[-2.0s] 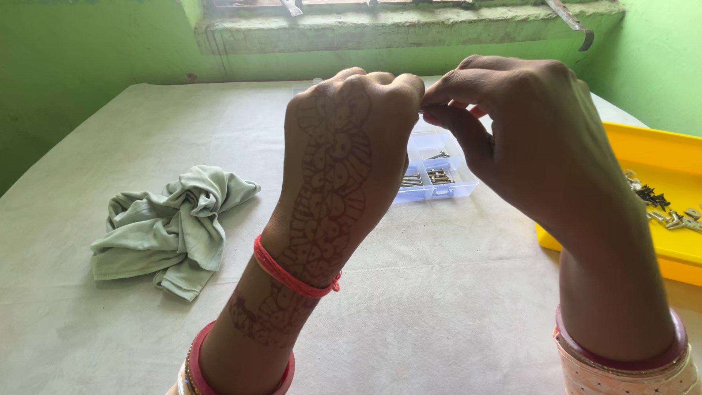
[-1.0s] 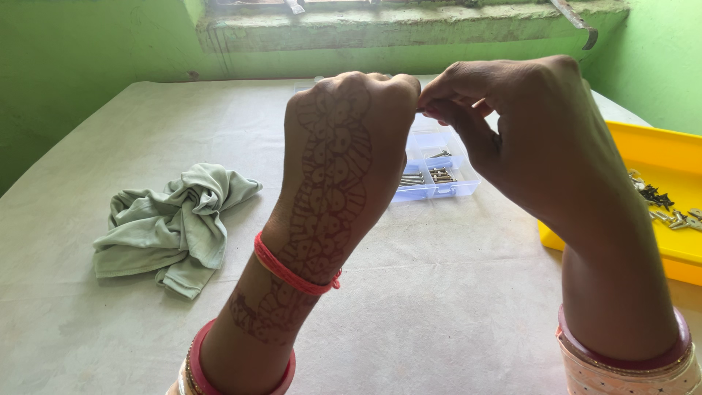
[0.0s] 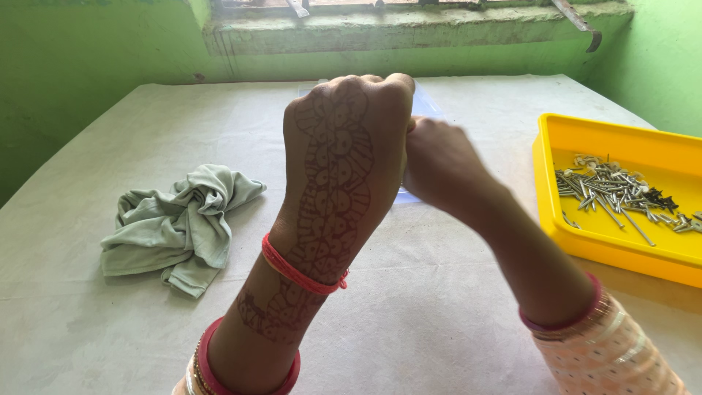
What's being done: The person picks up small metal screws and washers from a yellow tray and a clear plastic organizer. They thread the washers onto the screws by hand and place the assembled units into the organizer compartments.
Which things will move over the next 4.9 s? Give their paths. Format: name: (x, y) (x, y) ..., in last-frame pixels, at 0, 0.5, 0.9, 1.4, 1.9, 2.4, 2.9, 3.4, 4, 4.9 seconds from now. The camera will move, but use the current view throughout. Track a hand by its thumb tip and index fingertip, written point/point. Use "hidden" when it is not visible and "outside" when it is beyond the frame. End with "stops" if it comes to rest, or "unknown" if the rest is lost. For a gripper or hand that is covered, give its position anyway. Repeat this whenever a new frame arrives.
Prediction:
small silver screw: hidden hidden hidden hidden hidden hidden hidden hidden (475, 74) (400, 54)
left hand: (410, 95)/(394, 105) (426, 109)/(402, 110) (431, 121)/(406, 115) (436, 128)/(398, 130) (445, 135)/(403, 134) (455, 142)/(415, 135) (453, 153)/(408, 152) (453, 150)/(403, 158) (434, 120)/(396, 77) (378, 52)/(342, 62)
right hand: (396, 149)/(404, 157) (350, 176)/(362, 136) (353, 180)/(364, 143) (358, 167)/(364, 146) (520, 136)/(519, 130) (599, 197)/(599, 187) (582, 187)/(581, 178) (578, 185)/(578, 188) (489, 91)/(481, 75) (413, 69)/(409, 59)

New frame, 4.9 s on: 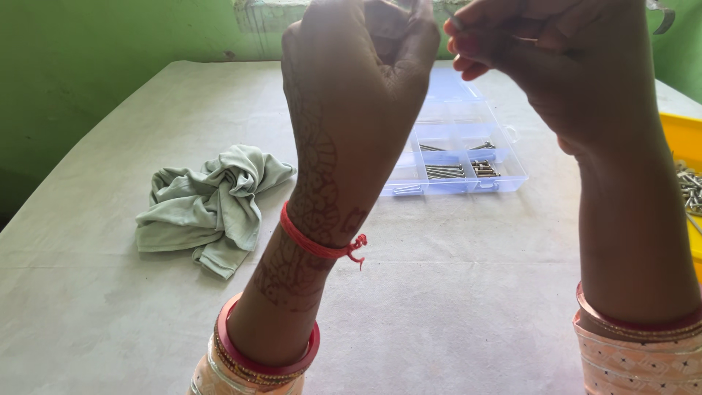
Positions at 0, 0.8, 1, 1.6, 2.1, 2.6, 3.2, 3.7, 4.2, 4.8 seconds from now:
small silver screw: (453, 20) (434, 66) (434, 70) (432, 74) (434, 73) (432, 79) (432, 77) (429, 74) (429, 78) (428, 84)
left hand: (429, 17)/(391, 29) (414, 42)/(409, 69) (416, 45)/(408, 79) (426, 45)/(409, 76) (425, 45)/(412, 71) (426, 48)/(411, 73) (422, 50)/(411, 70) (417, 51)/(410, 65) (420, 48)/(412, 70) (420, 62)/(410, 75)
right hand: (466, 35)/(461, 26) (442, 66)/(435, 60) (440, 74)/(438, 64) (432, 68)/(431, 57) (434, 77)/(431, 65) (433, 75)/(437, 60) (432, 73)/(435, 62) (430, 76)/(431, 62) (434, 73)/(434, 65) (435, 80)/(430, 70)

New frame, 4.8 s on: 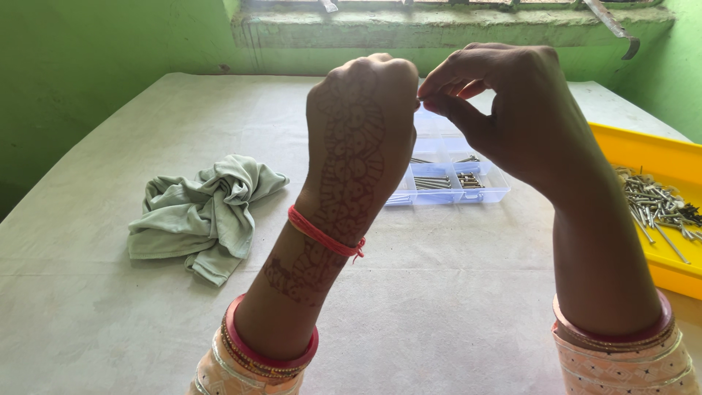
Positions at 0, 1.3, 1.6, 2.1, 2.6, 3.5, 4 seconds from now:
small silver screw: (419, 100) (437, 83) (444, 83) (440, 83) (447, 77) (437, 83) (439, 82)
left hand: (412, 80)/(402, 92) (437, 67)/(410, 91) (433, 77)/(416, 76) (429, 75)/(416, 83) (435, 65)/(416, 77) (439, 70)/(414, 86) (443, 69)/(413, 83)
right hand: (426, 96)/(421, 87) (449, 88)/(446, 72) (454, 88)/(453, 73) (455, 91)/(454, 76) (460, 82)/(454, 67) (443, 93)/(438, 78) (442, 95)/(436, 78)

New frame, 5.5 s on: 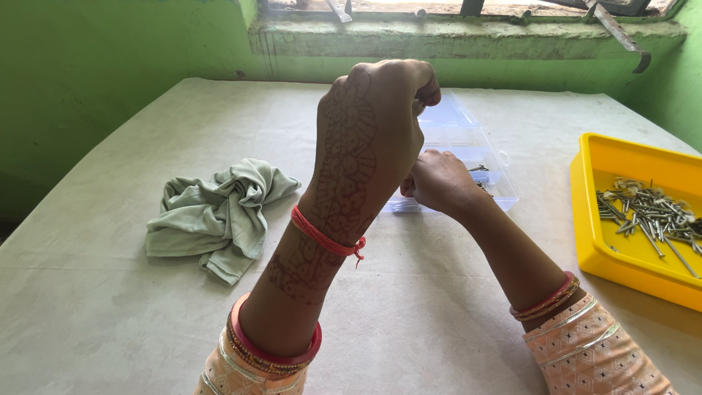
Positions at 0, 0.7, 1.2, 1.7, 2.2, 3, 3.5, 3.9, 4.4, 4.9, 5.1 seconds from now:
small silver screw: hidden hidden hidden (420, 78) (441, 82) (432, 102) (433, 96) (431, 94) (434, 98) (441, 96) (442, 99)
left hand: (411, 90)/(426, 86) (414, 91)/(427, 84) (413, 93)/(430, 91) (411, 71)/(415, 46) (435, 64)/(430, 57) (418, 78)/(415, 98) (421, 75)/(415, 91) (415, 75)/(410, 92) (428, 71)/(413, 96) (435, 72)/(422, 95) (440, 73)/(427, 96)
right hand: (414, 184)/(410, 192) (409, 183)/(412, 195) (415, 182)/(417, 194) (419, 140)/(408, 140) (457, 102)/(450, 73) (440, 104)/(434, 93) (439, 94)/(436, 86) (444, 91)/(438, 88) (448, 93)/(440, 90) (452, 90)/(448, 88) (449, 91)/(448, 90)

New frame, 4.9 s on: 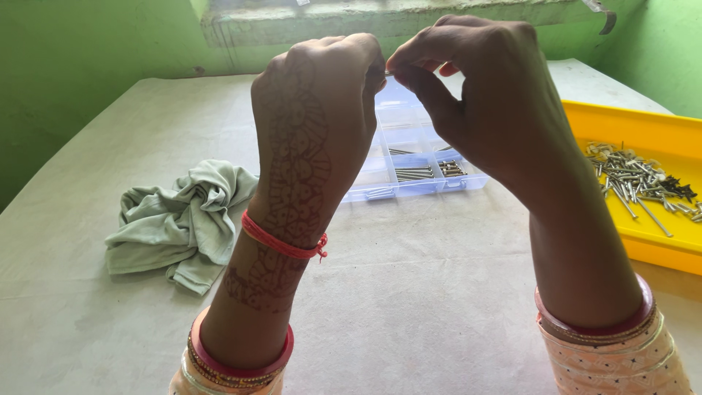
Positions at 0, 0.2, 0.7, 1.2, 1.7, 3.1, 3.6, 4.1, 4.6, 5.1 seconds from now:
small silver screw: (388, 75) (389, 78) (391, 77) (392, 74) (401, 63) (410, 66) (409, 66) (405, 63) (410, 62) (409, 59)
left hand: (378, 48)/(369, 75) (384, 49)/(374, 76) (382, 52)/(374, 74) (382, 50)/(374, 75) (391, 65)/(375, 63) (404, 56)/(400, 48) (404, 63)/(401, 56) (399, 55)/(394, 49) (405, 55)/(401, 49) (399, 52)/(395, 48)
right hand: (398, 67)/(394, 65) (395, 69)/(394, 68) (394, 70)/(398, 71) (401, 72)/(398, 67) (411, 64)/(409, 54) (420, 71)/(417, 52) (419, 71)/(416, 52) (416, 70)/(413, 51) (421, 67)/(418, 47) (421, 63)/(420, 46)

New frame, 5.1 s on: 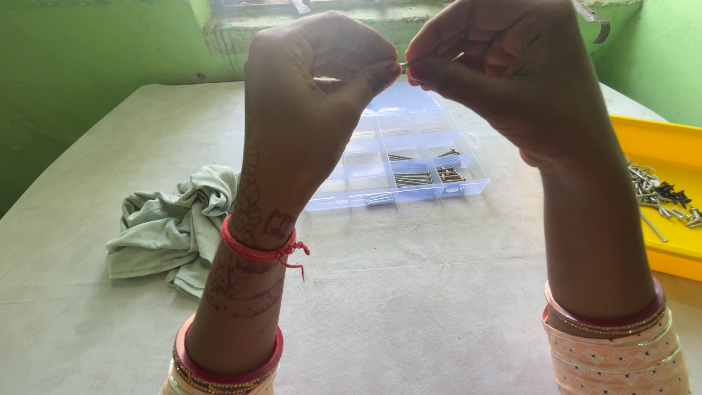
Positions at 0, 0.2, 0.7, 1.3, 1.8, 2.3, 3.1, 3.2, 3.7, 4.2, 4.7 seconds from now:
small silver screw: (403, 66) (399, 68) (398, 69) (391, 75) (368, 180) (375, 187) hidden hidden hidden hidden hidden
left hand: (393, 59)/(389, 55) (397, 63)/(393, 54) (396, 63)/(392, 55) (387, 65)/(385, 60) (384, 68)/(348, 52) (391, 73)/(350, 51) (403, 78)/(366, 65) (405, 80)/(363, 56) (407, 100)/(382, 103) (418, 120)/(383, 122) (419, 127)/(385, 126)
right hand: (413, 69)/(413, 53) (409, 75)/(410, 56) (409, 72)/(409, 56) (397, 79)/(396, 66) (377, 171)/(374, 177) (370, 177)/(368, 182) (380, 183)/(374, 184) (378, 178)/(374, 180) (409, 133)/(407, 125) (626, 207)/(642, 197) (579, 185)/(577, 176)

